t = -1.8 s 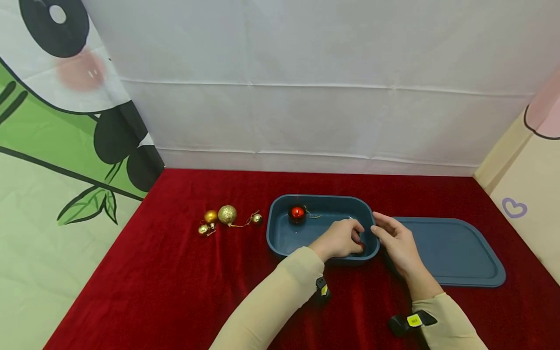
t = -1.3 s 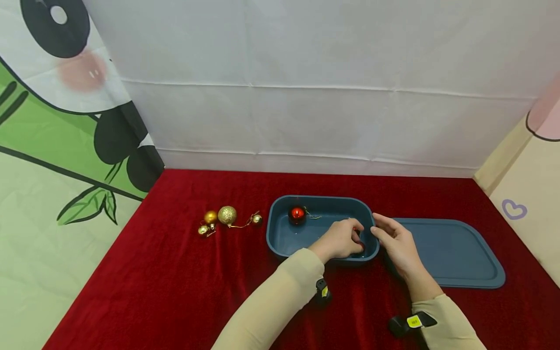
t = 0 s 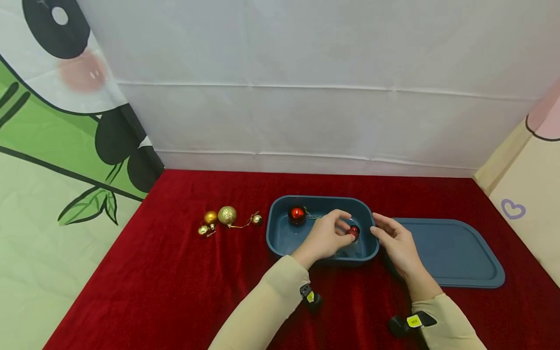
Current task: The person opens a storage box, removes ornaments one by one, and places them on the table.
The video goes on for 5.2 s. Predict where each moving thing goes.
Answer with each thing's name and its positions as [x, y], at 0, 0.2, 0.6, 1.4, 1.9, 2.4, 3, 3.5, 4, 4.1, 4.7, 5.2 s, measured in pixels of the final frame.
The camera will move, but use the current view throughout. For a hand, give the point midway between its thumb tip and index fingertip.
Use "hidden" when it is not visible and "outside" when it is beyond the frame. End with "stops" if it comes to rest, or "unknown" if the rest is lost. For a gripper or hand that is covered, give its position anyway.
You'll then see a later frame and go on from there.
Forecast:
small matte dark red ornament: [351, 233] [349, 233] [347, 234] [343, 231] [338, 229] [332, 226] [316, 220] [301, 213] [292, 209] [289, 209] [269, 201] [255, 201]
left hand: [344, 226] [342, 225] [338, 225] [335, 222] [331, 221] [323, 217] [306, 212] [291, 206] [281, 203] [278, 202] [257, 196] [242, 195]

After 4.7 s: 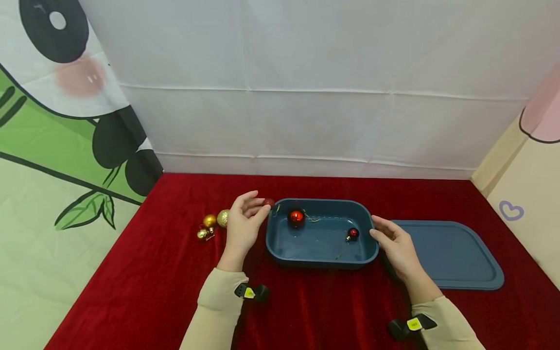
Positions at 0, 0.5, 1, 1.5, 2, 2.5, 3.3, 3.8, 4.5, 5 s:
small matte dark red ornament: [269, 204] [254, 204] [242, 207] [240, 211] [240, 212] [242, 214] [248, 220] hidden hidden hidden
left hand: [256, 198] [241, 198] [228, 200] [227, 205] [229, 207] [232, 210] [241, 216] [244, 217] [248, 209] [253, 205]

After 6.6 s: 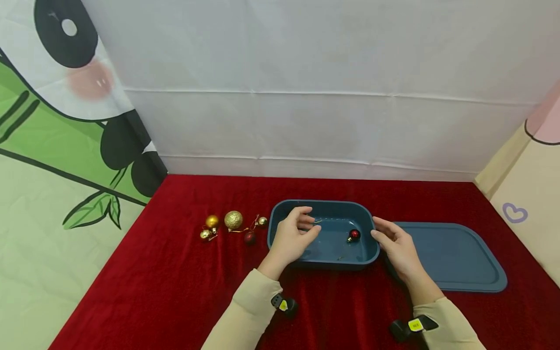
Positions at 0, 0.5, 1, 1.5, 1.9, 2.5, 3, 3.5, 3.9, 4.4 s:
left hand: [308, 217] [319, 220] [332, 227] [345, 232] [352, 234] stops

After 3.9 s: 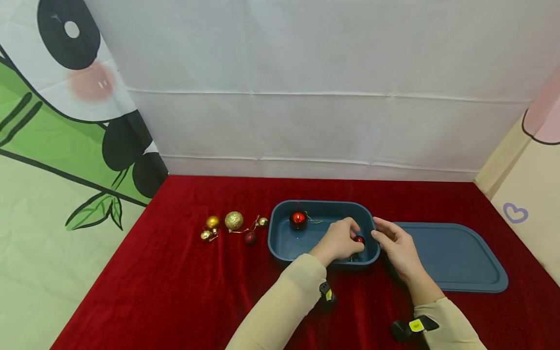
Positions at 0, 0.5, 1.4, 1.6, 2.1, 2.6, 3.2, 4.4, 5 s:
small shiny red ornament: [359, 241] [358, 240] [341, 232] [335, 229] [326, 227] [317, 224] [303, 219] [267, 207] [248, 207]
left hand: [353, 238] [352, 238] [334, 229] [328, 225] [318, 223] [309, 220] [295, 216] [258, 205] [238, 205]

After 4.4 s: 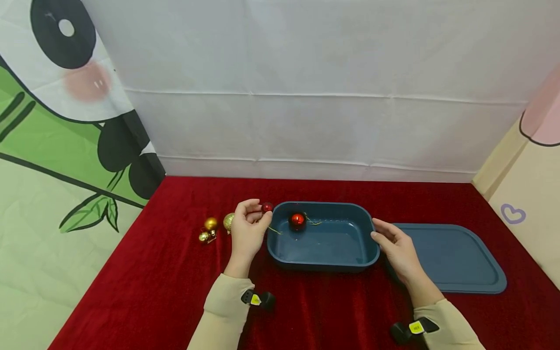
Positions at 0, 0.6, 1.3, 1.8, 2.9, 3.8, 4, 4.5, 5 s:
small shiny red ornament: [267, 208] [247, 208] [225, 210] [216, 215] hidden hidden hidden hidden hidden
left hand: [258, 206] [238, 206] [215, 208] [206, 212] [222, 220] [231, 210] [236, 209] [245, 208] [261, 211]

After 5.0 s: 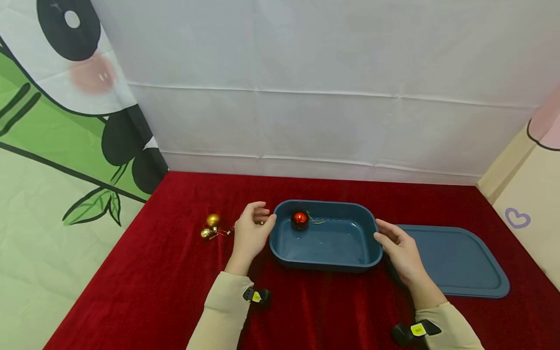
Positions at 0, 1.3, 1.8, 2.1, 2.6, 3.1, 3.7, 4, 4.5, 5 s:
large shiny red ornament: [299, 220] [299, 220] [299, 220] [299, 220] [305, 216] [315, 220] [317, 224] [315, 222] [304, 215] [301, 215]
left hand: [264, 209] [293, 208] [299, 209] [301, 210] [303, 215] [312, 221] [315, 222] [312, 218] [299, 211] [295, 210]

